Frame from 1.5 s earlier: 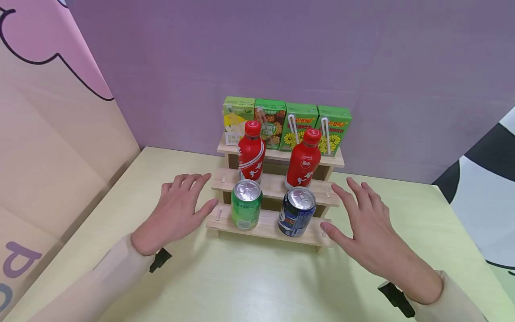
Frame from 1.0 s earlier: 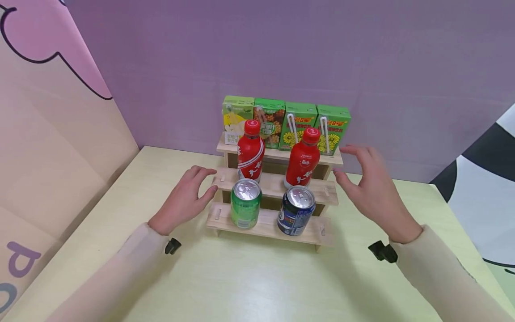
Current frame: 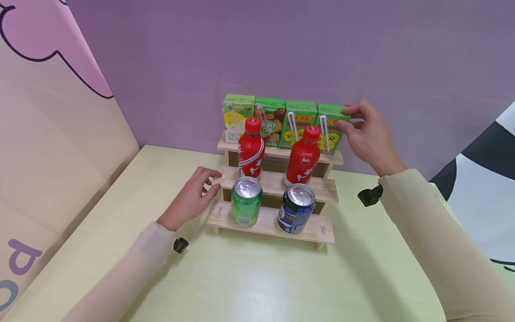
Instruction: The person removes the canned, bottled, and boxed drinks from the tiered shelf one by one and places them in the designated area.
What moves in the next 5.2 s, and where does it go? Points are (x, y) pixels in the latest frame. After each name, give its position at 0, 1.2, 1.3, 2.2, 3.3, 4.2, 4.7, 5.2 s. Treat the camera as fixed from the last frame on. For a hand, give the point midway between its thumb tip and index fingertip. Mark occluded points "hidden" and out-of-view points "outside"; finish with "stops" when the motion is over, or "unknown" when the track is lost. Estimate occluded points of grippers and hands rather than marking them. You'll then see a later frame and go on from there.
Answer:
green drink carton with yellow flowers: (331, 128) (366, 181) (361, 183) (347, 183) stops
green drink carton with yellow flowers: (299, 123) (299, 123) (299, 123) (299, 123) (299, 123) (298, 123) (311, 121) (359, 129)
right hand: (347, 120) (385, 179) (379, 180) (364, 179) (362, 141) (311, 115) (326, 114) (376, 121)

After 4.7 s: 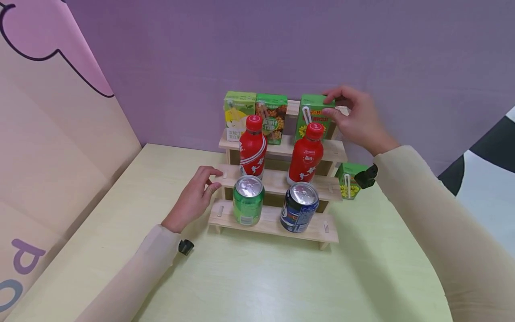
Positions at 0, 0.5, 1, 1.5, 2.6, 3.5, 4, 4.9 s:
green drink carton with yellow flowers: (315, 118) (364, 126) (402, 158) (383, 187) (374, 184) stops
right hand: (330, 110) (382, 117) (418, 149) (399, 180) (390, 181) (365, 135) (319, 108) (288, 110)

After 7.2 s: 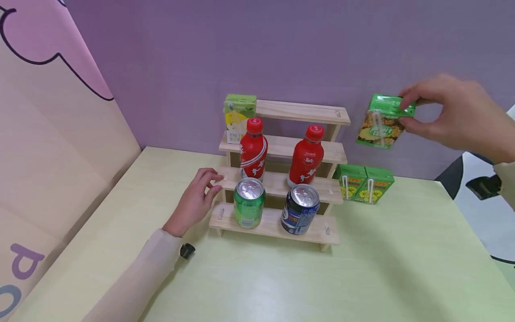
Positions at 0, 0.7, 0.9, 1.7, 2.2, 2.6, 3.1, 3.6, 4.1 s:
green drink carton with brown pattern: (385, 121) (368, 189) (359, 199) (354, 198) stops
right hand: (406, 122) (386, 188) (378, 196) (372, 194) (368, 191) (368, 189) (377, 166) (357, 131) (314, 104)

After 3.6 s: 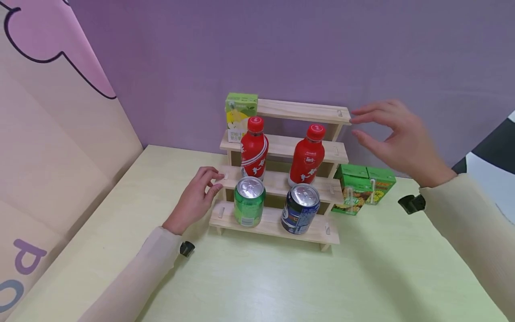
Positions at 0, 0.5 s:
right hand: (358, 131) (316, 103)

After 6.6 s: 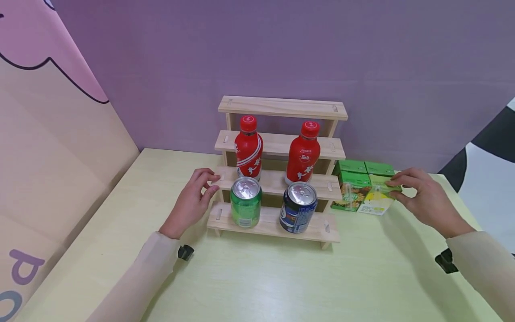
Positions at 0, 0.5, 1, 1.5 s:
right hand: (393, 191) (376, 172) (327, 147) unknown

